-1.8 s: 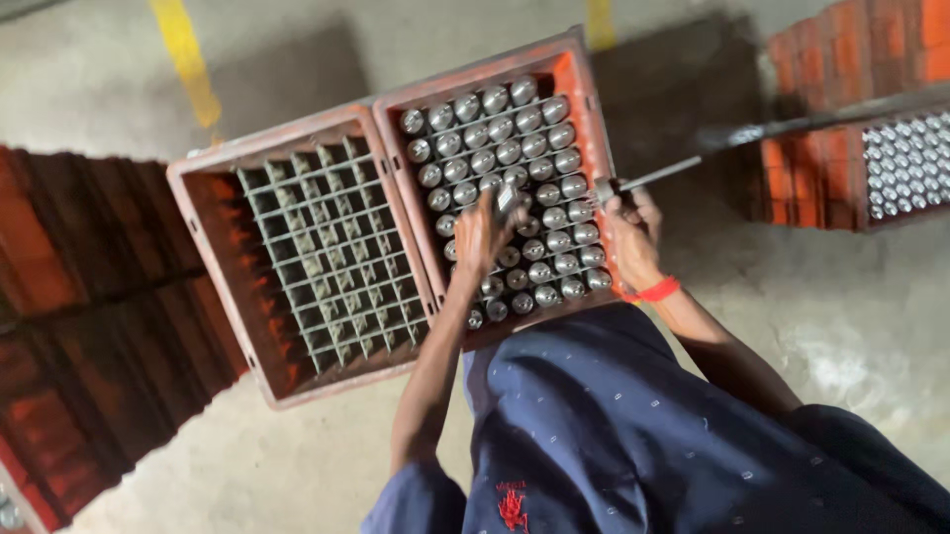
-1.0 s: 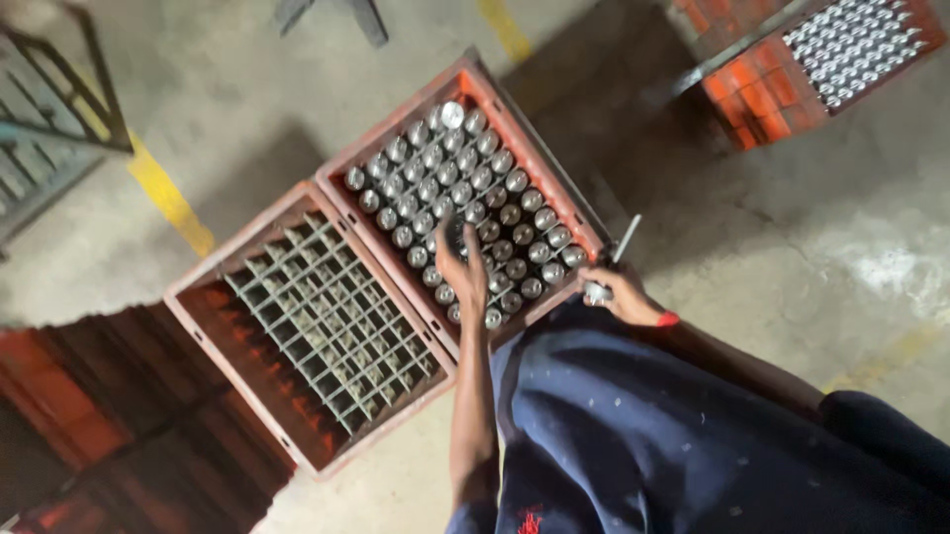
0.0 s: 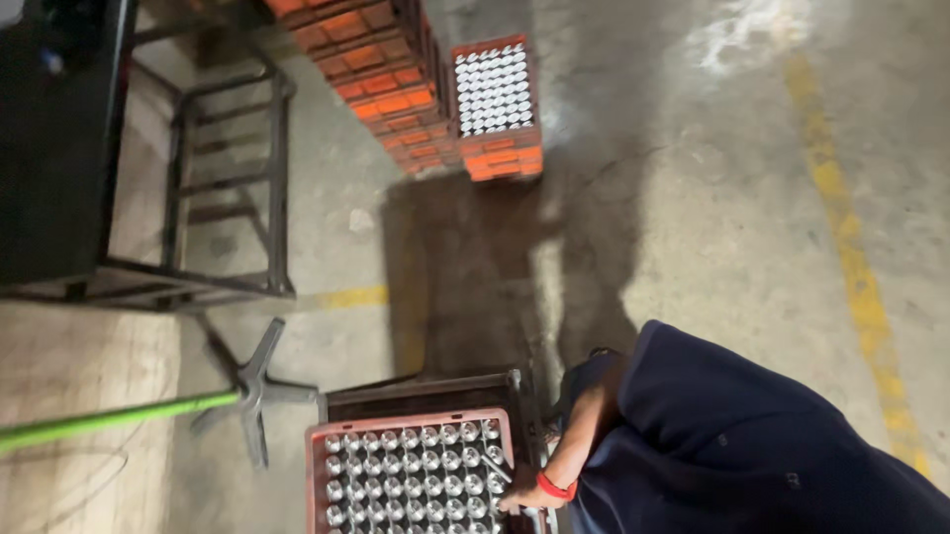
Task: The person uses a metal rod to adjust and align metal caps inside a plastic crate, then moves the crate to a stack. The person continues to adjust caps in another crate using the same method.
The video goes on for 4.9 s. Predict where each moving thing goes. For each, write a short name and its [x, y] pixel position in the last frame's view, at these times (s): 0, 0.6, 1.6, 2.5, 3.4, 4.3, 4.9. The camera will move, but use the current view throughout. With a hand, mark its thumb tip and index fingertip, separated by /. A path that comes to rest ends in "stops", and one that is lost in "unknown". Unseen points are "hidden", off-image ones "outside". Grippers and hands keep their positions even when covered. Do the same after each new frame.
metal rod tool with round pronged head: [502, 475] [484, 338] hidden hidden hidden [487, 281] [435, 460]
red crate full of metal caps: [416, 482] [458, 427] [496, 434] [477, 164] [451, 78] [459, 102] [459, 102]
left hand: [577, 397]/[576, 401] [500, 385]/[506, 403] [495, 518]/[517, 527] [477, 220]/[483, 233] [468, 120]/[482, 141] [635, 343]/[639, 338] [637, 471]/[638, 463]
right hand: [503, 529]/[526, 532] [490, 362]/[502, 367] [502, 337]/[486, 335] [489, 137]/[501, 122] [469, 98]/[482, 86] [497, 299]/[500, 286] [417, 512]/[443, 500]

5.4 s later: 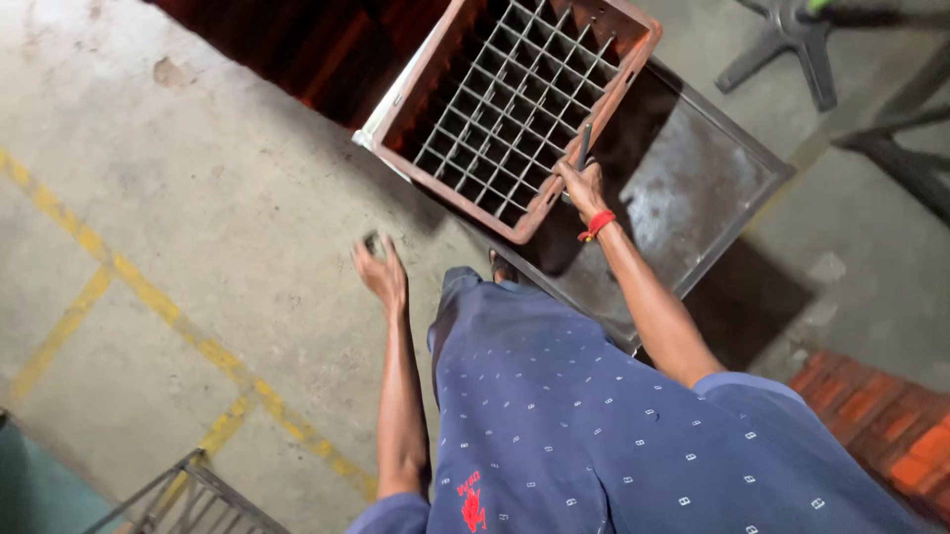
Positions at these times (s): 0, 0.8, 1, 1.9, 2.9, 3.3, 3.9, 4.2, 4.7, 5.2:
metal rod tool with round pronged head: [583, 151] [711, 315] [720, 314] [537, 175] [372, 17] [342, 77] [433, 215] [483, 304] [467, 318] [469, 255]
red crate with exposed grid dividers: [512, 107] [665, 228] [673, 224] [700, 265] stops
red crate full of metal caps: hidden hidden hidden outside outside outside [314, 95] [401, 187] [490, 180] [555, 136]
left hand: [385, 223]/[369, 222] [564, 229]/[559, 194] [572, 230]/[566, 193] [419, 153]/[421, 153] [280, 122]/[288, 131] [80, 25]/[78, 33] [215, 2]/[218, 3] [333, 102]/[336, 105] [533, 80]/[501, 62] [664, 91]/[654, 51]
right hand: [544, 145]/[556, 156] [691, 297]/[703, 316] [700, 296]/[710, 319] [528, 140]/[502, 159] outside/[354, 6] [301, 53]/[318, 70] [396, 199]/[425, 201] [447, 281]/[475, 289] [448, 282]/[444, 288] [466, 218]/[469, 221]

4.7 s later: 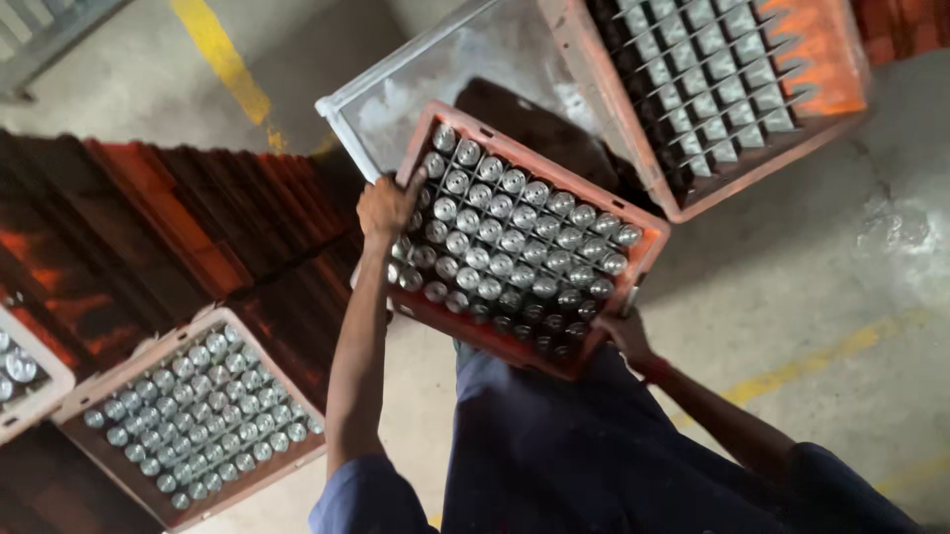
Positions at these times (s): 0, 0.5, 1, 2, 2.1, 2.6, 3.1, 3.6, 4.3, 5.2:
metal rod tool with round pronged head: [626, 304] [573, 285] [576, 270] outside outside outside outside outside outside [820, 48]
red crate with exposed grid dividers: [710, 82] [710, 82] [710, 82] [694, 20] [689, 23] [686, 25] [685, 29] [704, 22] [720, 37] [720, 37]
red crate full of metal caps: [512, 242] [507, 167] [512, 156] [491, 150] [494, 150] [491, 151] [489, 151] [498, 149] [511, 155] [511, 155]
left hand: [431, 166]/[398, 185] [500, 41]/[447, 29] [514, 11]/outside [446, 229]/[422, 248] [446, 230]/[425, 251] [451, 231]/[428, 256] [449, 241]/[430, 258] [449, 237]/[428, 256] [545, 221]/[524, 193] [651, 191]/[636, 170]
right hand: [585, 309]/[587, 312] [538, 276]/[539, 272] [542, 251]/[542, 254] outside outside outside [748, 18]/outside [742, 12]/outside outside [799, 41]/[770, 43]

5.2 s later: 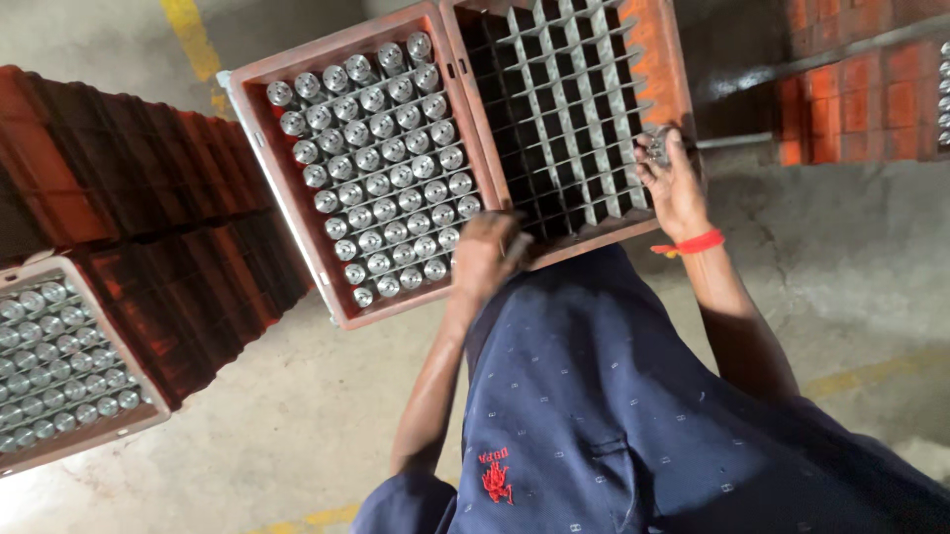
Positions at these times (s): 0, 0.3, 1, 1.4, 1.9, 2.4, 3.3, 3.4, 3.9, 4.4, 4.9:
metal rod tool with round pronged head: [692, 145] [667, 116] [665, 114] [662, 128] [661, 141] [590, 175] [600, 183] [608, 184] [593, 196] [606, 169] [603, 185]
shiny cylindrical metal cap: [485, 251] [485, 251] [485, 251] [485, 251] [485, 251] [482, 253] [571, 228] [578, 228] [582, 230] [530, 241] [532, 237]
left hand: [527, 239]/[517, 216] [575, 243]/[601, 194] [553, 242]/[574, 196] [564, 234]/[579, 196] [492, 258]/[483, 225] [473, 243]/[490, 231] [566, 228]/[551, 226] [570, 232]/[557, 224] [579, 239]/[563, 215] [507, 257]/[512, 237] [460, 249]/[436, 232]
right hand: [674, 135]/[656, 130] [650, 115]/[632, 110] [643, 122]/[629, 120] [636, 132]/[624, 129] [648, 145]/[625, 132] [569, 192]/[563, 180] [587, 220]/[575, 184] [596, 221]/[580, 186] [587, 233]/[571, 202] [588, 198]/[587, 176] [589, 214]/[579, 191]

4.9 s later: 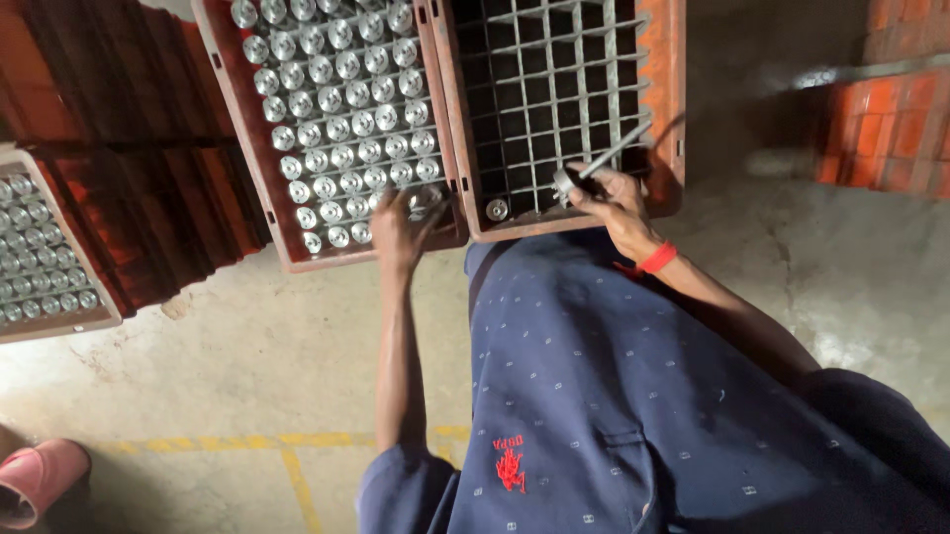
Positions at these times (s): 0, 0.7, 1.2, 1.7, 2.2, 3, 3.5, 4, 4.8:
metal rod tool with round pronged head: [594, 168] [594, 159] [595, 162] [613, 150] [592, 161] [585, 175] [625, 138] [593, 154] [578, 167]
shiny cylindrical metal cap: [426, 199] [551, 203] [568, 205] [525, 204] stops
shiny cylindrical metal cap: [427, 169] [427, 169] [427, 169] [427, 169] [414, 174] [554, 211] [537, 201] [550, 199] [550, 199]
shiny cylindrical metal cap: [423, 142] [423, 142] [423, 142] [423, 142] [423, 142] [423, 142] [423, 142] [412, 143] [540, 203]
left hand: [434, 210]/[412, 188] [555, 208]/[543, 195] [573, 218]/[558, 191] [483, 218]/[491, 204] [424, 184]/[396, 167] [569, 222]/[559, 198] [523, 220]/[540, 200] [421, 147]/[406, 122] [552, 213]/[542, 195]
right hand: [572, 196]/[569, 170] [573, 191]/[569, 158] [579, 197]/[572, 168] [588, 173]/[587, 152] [569, 185]/[567, 163] [570, 213]/[562, 180] [597, 165]/[597, 143] [570, 182]/[570, 159] [561, 198]/[558, 164]

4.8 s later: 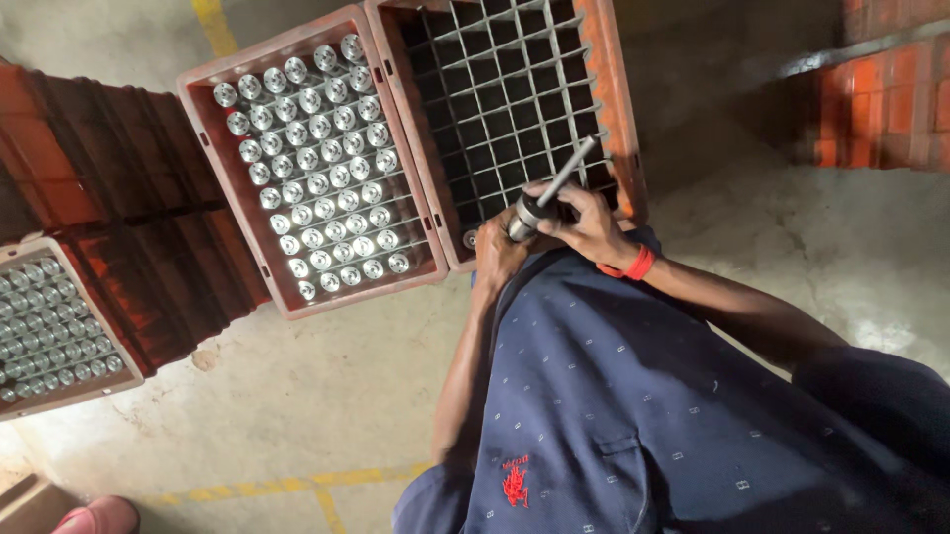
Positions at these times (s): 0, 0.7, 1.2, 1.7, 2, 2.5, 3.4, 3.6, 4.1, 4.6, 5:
metal rod tool with round pronged head: [551, 190] [607, 166] [585, 176] [548, 167] [561, 190] [630, 136] [588, 180] [545, 174] [566, 179] [652, 138] [621, 161]
shiny cylindrical metal cap: [521, 227] [541, 218] [555, 212] stops
shiny cylindrical metal cap: [386, 160] [386, 160] [387, 163] [488, 215] [533, 228] [573, 214] hidden hidden hidden [580, 208] [580, 208]
shiny cylindrical metal cap: [377, 133] [377, 133] [377, 133] [377, 133] [377, 133] [377, 133] [355, 176] [453, 198] [540, 219] [606, 201] hidden
left hand: [538, 235]/[526, 218] [509, 245]/[513, 223] [401, 169]/[380, 144] [504, 218]/[496, 212] [555, 238]/[544, 215] [567, 240]/[576, 213] [385, 176]/[353, 160] [480, 190]/[467, 199] [562, 232]/[545, 207] [553, 221]/[553, 206] [389, 103]/[348, 80]
right hand: [537, 222]/[531, 189] [587, 193]/[584, 171] [565, 207]/[562, 182] [529, 202]/[525, 177] [550, 228]/[539, 194] [606, 164]/[604, 144] [565, 207]/[563, 185] [528, 205]/[524, 181] [556, 211]/[546, 186] [626, 160]/[625, 147] [593, 183]/[593, 171]

